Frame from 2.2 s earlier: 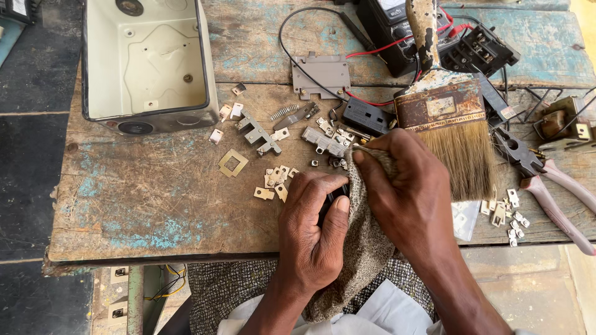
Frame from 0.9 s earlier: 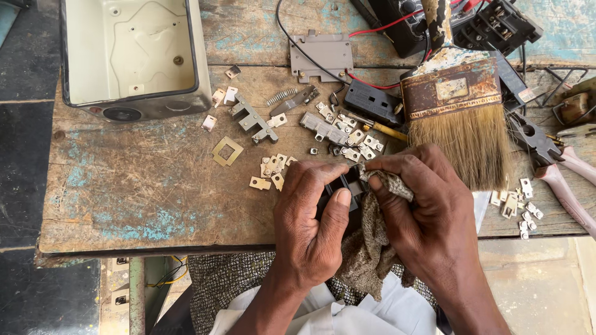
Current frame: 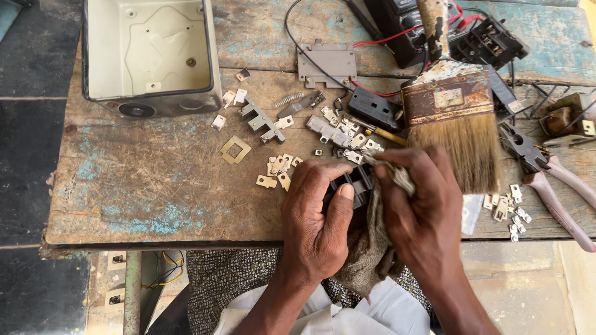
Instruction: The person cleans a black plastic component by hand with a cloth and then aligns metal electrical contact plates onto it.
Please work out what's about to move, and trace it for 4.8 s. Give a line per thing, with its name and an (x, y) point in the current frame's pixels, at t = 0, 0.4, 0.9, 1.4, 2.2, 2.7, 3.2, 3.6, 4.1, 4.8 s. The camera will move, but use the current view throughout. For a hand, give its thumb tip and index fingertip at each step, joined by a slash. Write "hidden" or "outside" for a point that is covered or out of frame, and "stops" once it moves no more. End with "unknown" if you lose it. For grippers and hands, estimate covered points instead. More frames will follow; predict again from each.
black plastic component: (352, 187) (354, 180) (358, 177) (353, 188) (355, 186) (351, 184) (351, 187) (350, 188) (347, 189) (339, 191)
gray-brown cloth rag: (374, 233) (375, 220) (396, 204) (377, 229) (373, 222) (375, 229) (379, 224) (373, 219) (372, 216) (370, 241)
left hand: (348, 186)/(350, 168) (350, 182)/(352, 166) (344, 173)/(346, 158) (349, 191)/(350, 171) stops
right hand: (376, 171)/(379, 162) (371, 171)/(372, 159) (428, 148)/(435, 143) (364, 161)/(369, 149) (375, 177)/(384, 168) (367, 159)/(373, 150) (367, 144)/(371, 140) (369, 173)/(384, 168) (371, 163)/(392, 162) (353, 152)/(371, 153)

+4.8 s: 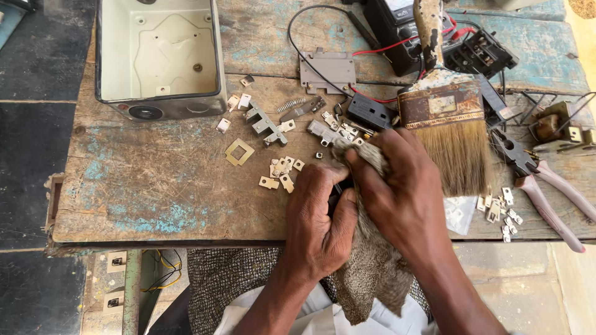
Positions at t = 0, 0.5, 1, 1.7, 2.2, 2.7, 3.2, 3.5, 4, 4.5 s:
black plastic component: (341, 193) (368, 192) (369, 188) (353, 186) (361, 197) (360, 202) (369, 188) (365, 196) stops
gray-brown cloth rag: (371, 242) (411, 244) (365, 254) (358, 246) (364, 241) (368, 246) (355, 261) (353, 254) (358, 256) (362, 256)
left hand: (351, 191)/(346, 175) (354, 193)/(354, 171) (350, 189)/(359, 162) (355, 182)/(359, 162) (353, 174)/(353, 174) (352, 170)/(350, 183) (348, 168)/(356, 165) (342, 155)/(344, 160) (345, 157)/(343, 162) (350, 159)/(345, 162)
right hand: (355, 155)/(372, 157) (443, 182)/(459, 179) (380, 245)/(382, 216) (382, 218)/(375, 180) (373, 235)/(388, 203) (382, 206)/(391, 200) (372, 222)/(367, 176) (369, 229)/(372, 184) (371, 240)/(373, 194) (368, 242)/(375, 193)

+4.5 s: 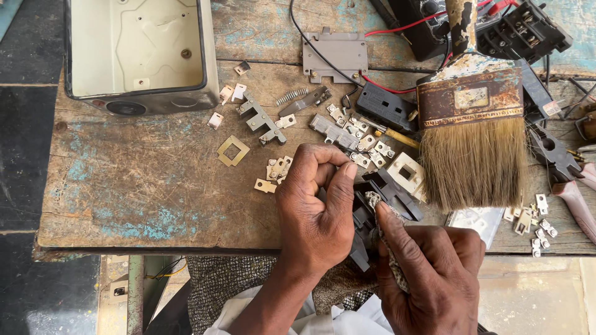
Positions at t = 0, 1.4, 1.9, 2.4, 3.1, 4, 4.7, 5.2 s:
black plastic component: (372, 211) (370, 210) (368, 205) (372, 206) (365, 207) (357, 204) (365, 201) (380, 191)
gray-brown cloth rag: (363, 276) (363, 276) (365, 272) (370, 274) (406, 246) (378, 242) (413, 244) (384, 259)
left hand: (351, 165)/(346, 167) (350, 164)/(344, 169) (345, 159)/(339, 161) (351, 162)/(345, 166) (348, 160)/(343, 160) (343, 157)/(339, 150) (345, 158)/(345, 159) (360, 163)/(374, 150)
right hand: (371, 257)/(380, 206) (382, 264)/(378, 208) (381, 261)/(374, 200) (383, 255)/(376, 202) (426, 213)/(427, 191) (371, 195)/(385, 178) (438, 181)/(441, 179) (374, 225)/(378, 201)

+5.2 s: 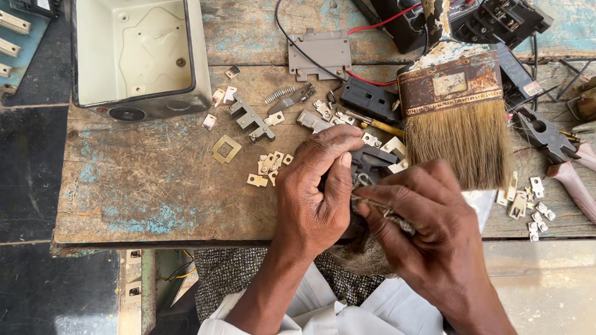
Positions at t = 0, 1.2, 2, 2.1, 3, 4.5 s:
black plastic component: (365, 177) (355, 183) (341, 172) (341, 170) (348, 172) (339, 177)
gray-brown cloth rag: (372, 244) (386, 224) (395, 212) (394, 210) (404, 207) (388, 214)
left hand: (344, 151)/(357, 138) (344, 158)/(355, 141) (347, 152)/(321, 94) (343, 157)/(311, 98) (350, 156)/(310, 92) (340, 154)/(331, 100)
right hand: (363, 212)/(364, 187) (374, 163)/(380, 147) (356, 135)/(358, 128) (358, 141)/(361, 131) (384, 158)/(389, 144) (353, 133)/(356, 126)

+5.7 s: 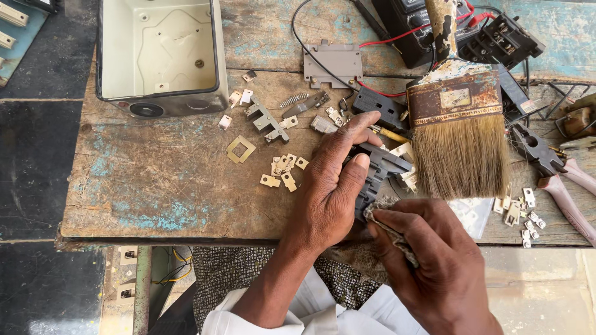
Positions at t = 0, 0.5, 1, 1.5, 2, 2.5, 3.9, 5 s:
gray-brown cloth rag: (377, 244) (374, 249) (390, 250) (351, 251) (378, 247) (356, 239) (358, 244) (386, 234)
left hand: (366, 157)/(374, 114) (361, 155)/(366, 110) (373, 161)/(380, 125) (370, 158)/(393, 131) (374, 150)/(390, 127) (377, 157)/(390, 121) (381, 161)/(390, 113) (376, 154)/(389, 128)
right hand: (377, 234)/(381, 211) (380, 235)/(383, 209) (406, 234)/(404, 211) (363, 226)/(357, 196) (375, 226)/(385, 212) (358, 237)/(357, 223) (370, 240)/(367, 228) (385, 209)/(394, 201)

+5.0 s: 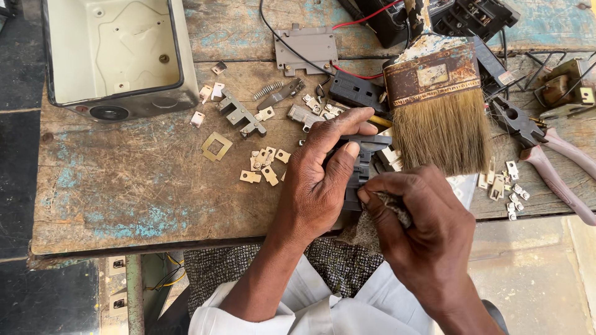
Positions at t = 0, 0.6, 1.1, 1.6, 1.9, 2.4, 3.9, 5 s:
black plastic component: (359, 172) (356, 170) (355, 174) (356, 170) (356, 167) (366, 173) (336, 172) (340, 174)
gray-brown cloth rag: (371, 226) (372, 221) (406, 229) (406, 216) (399, 224) (428, 213) (367, 233) (369, 245)
left hand: (354, 143)/(365, 115) (354, 143)/(364, 110) (355, 146)/(362, 109) (354, 144)/(358, 105) (353, 141)/(356, 101) (382, 221)/(380, 112) (326, 163)/(321, 132) (336, 186)/(344, 132)
right hand: (368, 200)/(377, 191) (374, 217)/(368, 188) (404, 211)/(407, 184) (412, 163)/(412, 153) (384, 139)/(384, 128) (468, 155)/(465, 143) (403, 157)/(395, 110) (367, 206)/(373, 165)

